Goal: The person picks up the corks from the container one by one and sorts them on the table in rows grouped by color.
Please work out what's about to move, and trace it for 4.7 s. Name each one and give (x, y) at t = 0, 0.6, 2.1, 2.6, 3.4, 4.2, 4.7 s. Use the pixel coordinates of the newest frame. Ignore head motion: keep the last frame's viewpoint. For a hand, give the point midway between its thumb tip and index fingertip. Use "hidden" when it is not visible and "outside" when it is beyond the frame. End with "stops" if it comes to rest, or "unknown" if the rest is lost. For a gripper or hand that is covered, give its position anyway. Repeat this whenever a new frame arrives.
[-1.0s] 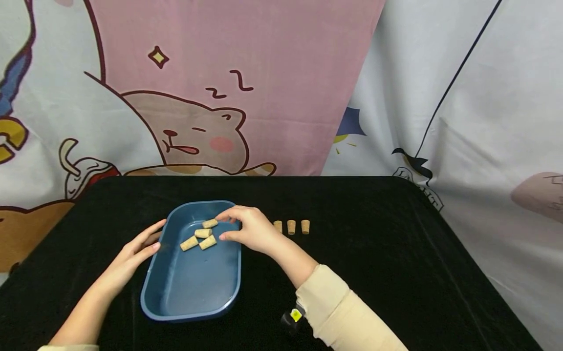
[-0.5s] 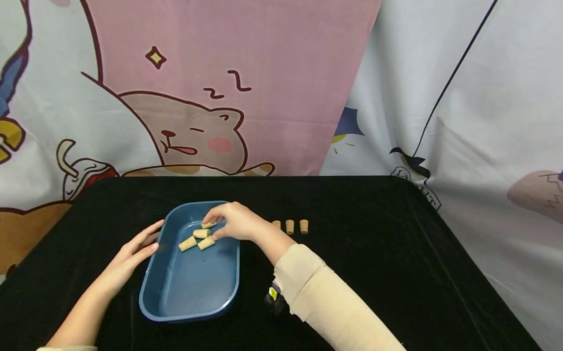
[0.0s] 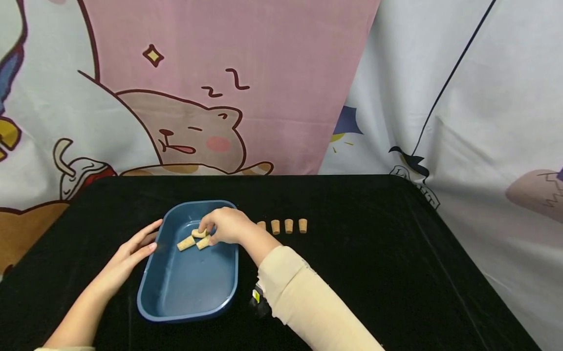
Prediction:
light tan cork: (204, 243) (204, 244) (213, 222) (231, 228) (261, 240) (264, 253) (264, 253)
right hand: (209, 240) (210, 243) (221, 221) (240, 224) (267, 234) (269, 246) (269, 246)

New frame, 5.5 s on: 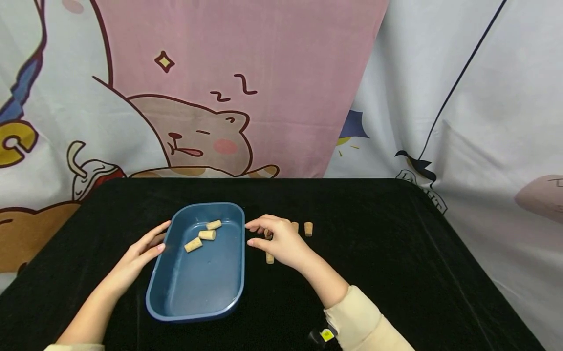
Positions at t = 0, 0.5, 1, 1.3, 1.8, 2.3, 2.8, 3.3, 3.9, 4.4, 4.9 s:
light tan cork: (207, 235) (207, 235) (207, 235) (207, 235) (206, 235) (206, 234) (206, 234) (205, 229) (206, 225) (212, 228) (233, 231)
right hand: (252, 236) (220, 236) (212, 234) (212, 233) (212, 235) (214, 235) (215, 233) (216, 229) (216, 226) (224, 232) (245, 235)

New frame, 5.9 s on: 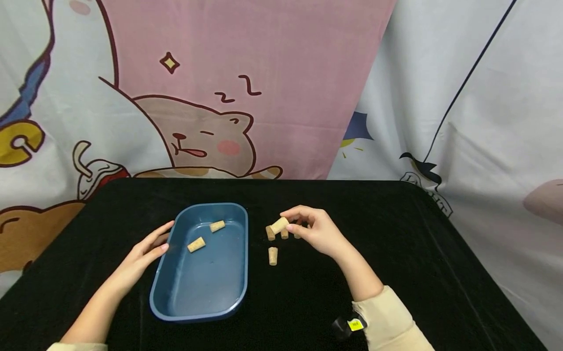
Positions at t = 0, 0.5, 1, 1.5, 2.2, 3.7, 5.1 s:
light tan cork: (280, 225) (286, 236) (288, 249) (287, 254) stops
right hand: (290, 222) (295, 230) (295, 243) (292, 247) (293, 249) (215, 238) (202, 243)

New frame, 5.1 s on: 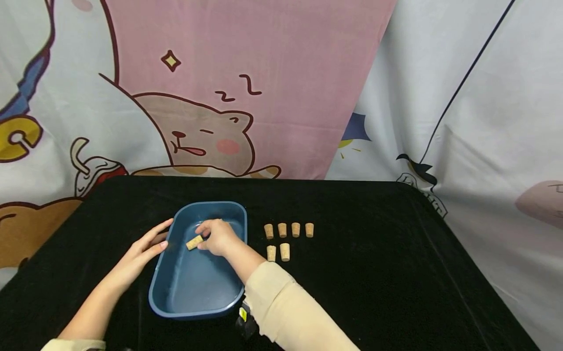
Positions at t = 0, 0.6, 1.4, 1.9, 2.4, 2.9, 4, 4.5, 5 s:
light tan cork: (194, 243) (194, 245) (186, 232) (204, 222) (238, 228) (270, 232) (299, 246) (298, 253) (298, 252)
right hand: (201, 241) (202, 246) (196, 234) (214, 224) (247, 226) (278, 228) (305, 240) (304, 246) (304, 247)

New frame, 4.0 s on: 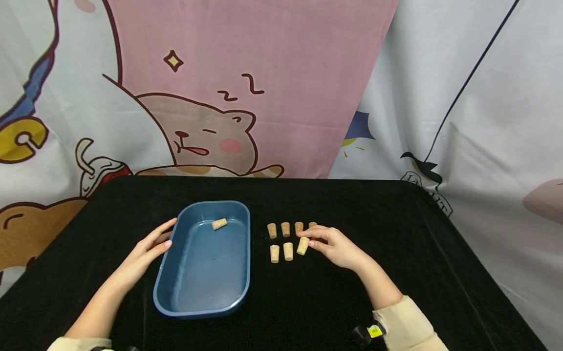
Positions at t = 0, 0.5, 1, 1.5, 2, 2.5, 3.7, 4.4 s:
right hand: (309, 240) (307, 246) (307, 246) (307, 246) (302, 237) (278, 223) (226, 218) (226, 223)

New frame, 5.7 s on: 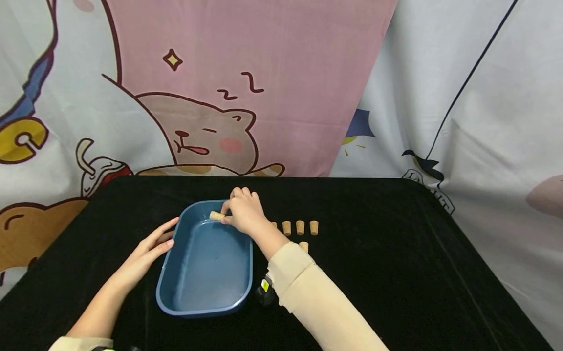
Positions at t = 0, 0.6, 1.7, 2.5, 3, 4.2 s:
light tan cork: (217, 216) (224, 206) (258, 210) (298, 229) (316, 238) (319, 251)
right hand: (226, 219) (233, 211) (267, 219) (305, 237) (323, 248) (326, 260)

